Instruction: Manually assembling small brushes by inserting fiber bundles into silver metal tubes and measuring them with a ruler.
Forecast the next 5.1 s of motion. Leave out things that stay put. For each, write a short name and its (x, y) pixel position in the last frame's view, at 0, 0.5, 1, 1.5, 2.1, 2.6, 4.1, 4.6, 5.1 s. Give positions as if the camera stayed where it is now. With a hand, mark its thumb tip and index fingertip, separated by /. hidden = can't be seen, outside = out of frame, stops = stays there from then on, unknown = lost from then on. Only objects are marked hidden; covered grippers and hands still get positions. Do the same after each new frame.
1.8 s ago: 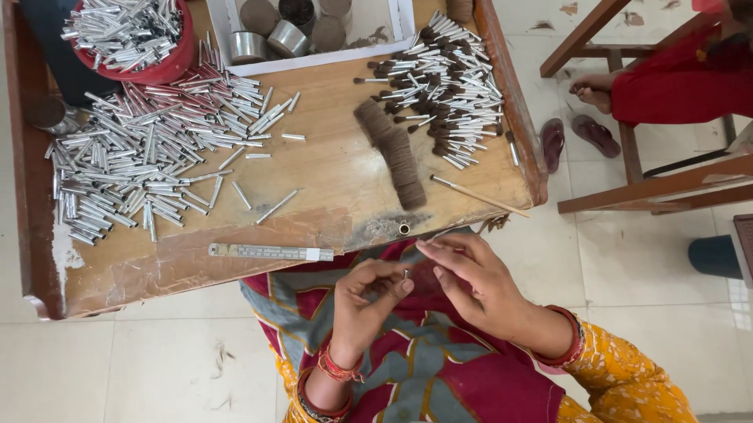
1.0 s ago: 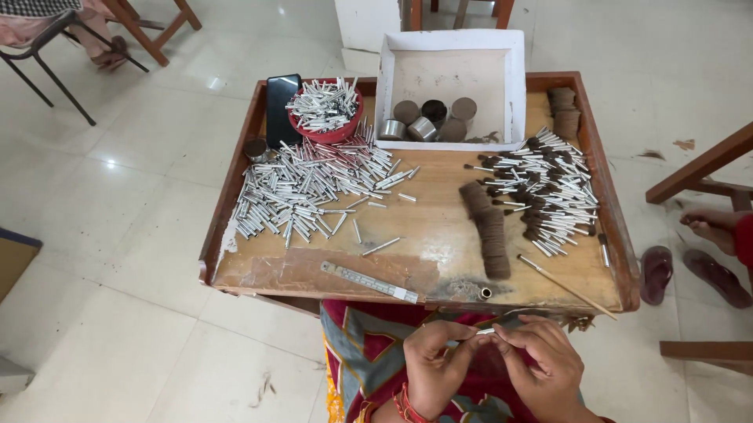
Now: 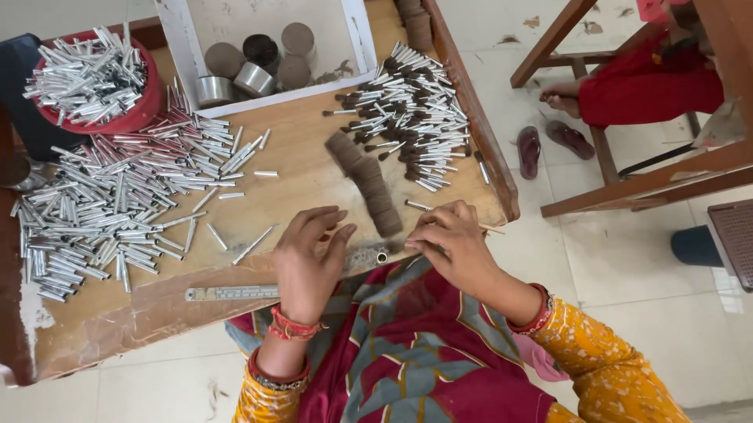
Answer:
short silver metal tube: (313, 265) (279, 245) stops
small brass cup mold: (381, 257) (381, 257) (381, 257) (352, 252) (314, 244) (308, 240) stops
brown fiber tuft: hidden hidden hidden hidden hidden hidden (397, 292) (404, 292) (414, 307)
left hand: (348, 227)/(342, 215) (385, 233)/(374, 221) (385, 232)/(381, 224) (382, 248)/(374, 232) (323, 251)/(305, 234) (380, 287)/(364, 240) (388, 292)/(387, 287) (388, 297)/(390, 298) (407, 306)/(408, 308)
right hand: (417, 246)/(411, 241) (415, 254)/(399, 241) (411, 254)/(398, 242) (409, 260)/(401, 249) (408, 260)/(394, 242) (449, 270)/(421, 207) (419, 298)/(409, 281) (412, 303)/(406, 270) (434, 303)/(431, 300)

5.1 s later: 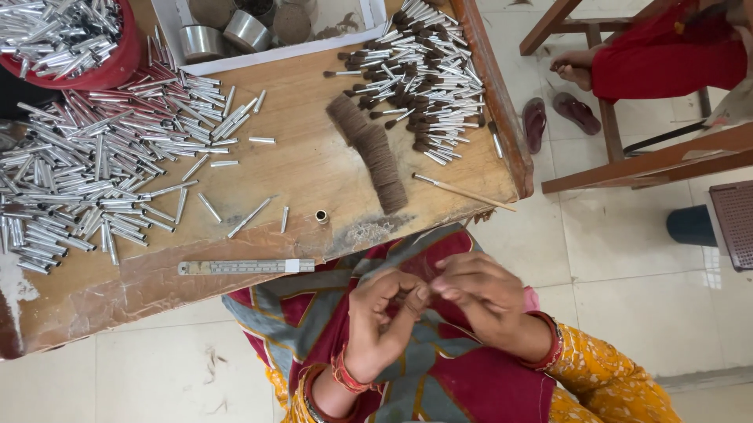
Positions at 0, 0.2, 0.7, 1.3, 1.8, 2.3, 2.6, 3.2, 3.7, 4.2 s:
small brass cup mold: (321, 216) (321, 216) (321, 216) (321, 216) (321, 216) (375, 251) (379, 255) (376, 263) (372, 269) (383, 249)
brown fiber tuft: (429, 291) (395, 262) (410, 269) (405, 281) (414, 250) (397, 244) (394, 249) (384, 258) (381, 263) (389, 244)
left hand: (422, 290)/(422, 292) (382, 267)/(383, 270) (399, 278)/(398, 277) (400, 285)/(404, 283) (335, 252)/(320, 238) (373, 262)/(364, 249) (376, 267)/(369, 251) (378, 273)/(368, 260) (381, 277)/(356, 246) (360, 258)/(344, 237)
right hand: (452, 288)/(448, 285) (518, 284)/(515, 287) (434, 289)/(418, 261) (409, 290)/(407, 276) (423, 256)/(424, 254) (411, 245)/(402, 242) (405, 250)/(396, 245) (393, 273)/(383, 241) (392, 285)/(378, 254) (395, 259)/(389, 239)

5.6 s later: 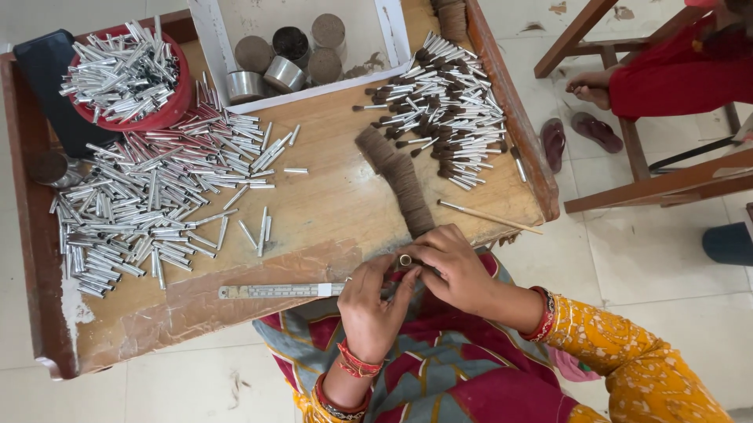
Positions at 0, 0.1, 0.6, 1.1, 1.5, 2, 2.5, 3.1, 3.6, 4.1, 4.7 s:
short silver metal tube: (268, 228) (268, 228) (268, 228) (268, 228) (268, 228) (268, 228) (268, 228) (268, 228) (328, 275) (389, 323) (394, 326)
brown fiber tuft: (405, 258) (404, 258) (403, 258) (397, 256) (403, 259) (417, 308) (415, 303) (409, 319) (420, 309) (416, 305) (418, 311)
left hand: (413, 270)/(393, 255) (412, 270)/(394, 255) (401, 267)/(392, 257) (394, 271)/(388, 257) (398, 285)/(391, 275) (409, 310)/(419, 307) (394, 309)/(398, 307) (405, 324)/(413, 317) (271, 231)/(262, 231) (395, 306)/(399, 298) (399, 308)/(397, 305)
right hand: (419, 273)/(402, 249) (418, 271)/(401, 249) (418, 271)/(403, 248) (404, 268)/(394, 250) (417, 265)/(409, 258) (431, 307)/(421, 296) (438, 311)/(429, 303) (426, 331)/(414, 321) (438, 310)/(423, 302) (436, 306)/(427, 297) (428, 316)/(425, 303)

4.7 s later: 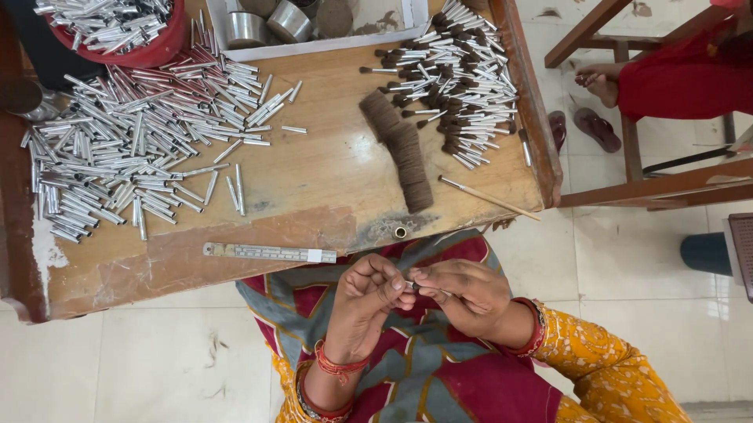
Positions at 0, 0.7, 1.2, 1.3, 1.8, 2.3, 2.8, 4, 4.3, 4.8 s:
short silver metal tube: (409, 286) (403, 278) (404, 281) (405, 279) (407, 280) (407, 275) (397, 262) (373, 238) (395, 251) (408, 263)
brown fiber tuft: (415, 283) (410, 279) (418, 282) (420, 283) (418, 281) (417, 274) (423, 259) (371, 229) (397, 242) (396, 246)
wooden-handled brush: (489, 197) (489, 197) (489, 197) (489, 197) (489, 197) (489, 197) (489, 197) (471, 224) (490, 189) (495, 186)
left hand: (396, 279)/(394, 276) (390, 276)/(387, 272) (394, 278)/(390, 273) (393, 280)/(389, 272) (393, 281)/(389, 273) (393, 277)/(392, 271) (396, 267)/(398, 257) (381, 250)/(377, 239) (397, 262)/(391, 250) (413, 272)/(407, 262)
right hand: (425, 289)/(424, 276) (419, 287)/(409, 273) (420, 293)/(407, 271) (417, 293)/(405, 264) (422, 297)/(415, 272) (413, 306)/(414, 270) (436, 250)/(438, 225) (467, 226)/(455, 207) (457, 207)/(454, 195) (415, 259)/(416, 254)

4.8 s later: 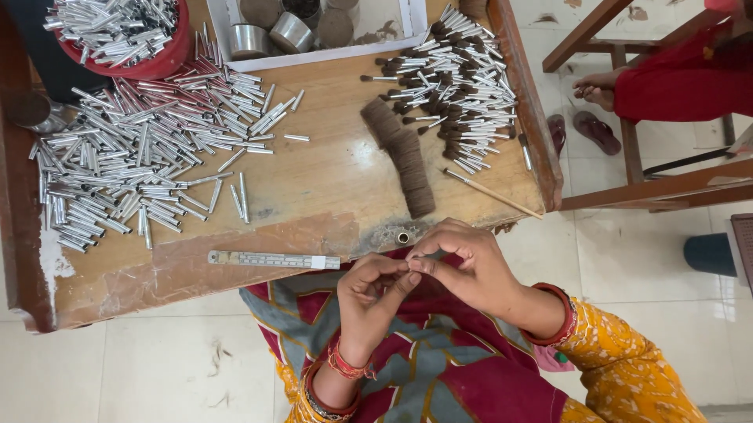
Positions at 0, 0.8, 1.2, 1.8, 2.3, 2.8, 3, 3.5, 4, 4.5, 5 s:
short silver metal tube: (411, 268) (399, 270) (364, 266) (348, 261) (407, 212) hidden hidden hidden hidden hidden hidden
brown fiber tuft: (398, 251) (397, 257) (348, 266) (335, 261) (388, 205) hidden hidden hidden hidden hidden hidden
left hand: (415, 278)/(409, 268) (401, 284)/(383, 274) (321, 278)/(309, 267) (309, 275)/(301, 255) (322, 265)/(308, 247) (423, 201)/(422, 194) (424, 204)/(425, 196) (424, 209)/(419, 190) (423, 203)/(416, 188) (385, 222)/(372, 215) (423, 271)/(416, 253)
right hand: (417, 264)/(418, 259) (407, 279)/(408, 268) (381, 277)/(365, 264) (365, 273)/(346, 260) (417, 225)/(405, 209) (465, 238)/(437, 225) (464, 226)/(441, 210) (443, 228)/(439, 219) (447, 239)/(440, 234) (451, 246)/(435, 227) (447, 268)/(439, 251)

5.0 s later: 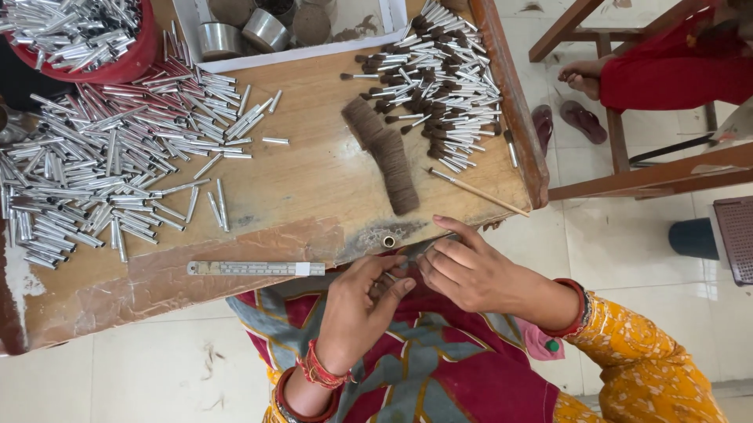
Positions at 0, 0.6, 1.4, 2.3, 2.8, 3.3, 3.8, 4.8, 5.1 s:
small brass cup mold: (388, 242) (388, 242) (376, 246) (393, 239) (390, 244) (392, 250) (399, 237) (399, 230) (392, 239)
brown fiber tuft: (411, 266) (416, 284) (417, 248) (400, 236) (390, 240) (393, 248) (397, 237) (397, 229) (391, 240)
long thin silver rod: (222, 204) (222, 204) (222, 204) (222, 204) (222, 204) (222, 204) (222, 204) (262, 203) (247, 219)
left hand: (407, 280)/(400, 261) (402, 284)/(403, 283) (385, 258)/(366, 240) (387, 249)/(386, 229) (389, 252)/(379, 224) (392, 261)/(375, 224) (289, 224)/(278, 210) (259, 217)/(261, 207) (335, 258)/(325, 245)
right hand: (432, 275)/(423, 258) (415, 295)/(406, 273) (430, 251)/(426, 244) (410, 239)/(403, 233) (404, 260)/(398, 227) (402, 272)/(396, 234) (398, 252)/(389, 237) (399, 245)/(390, 231) (396, 253)/(388, 235)

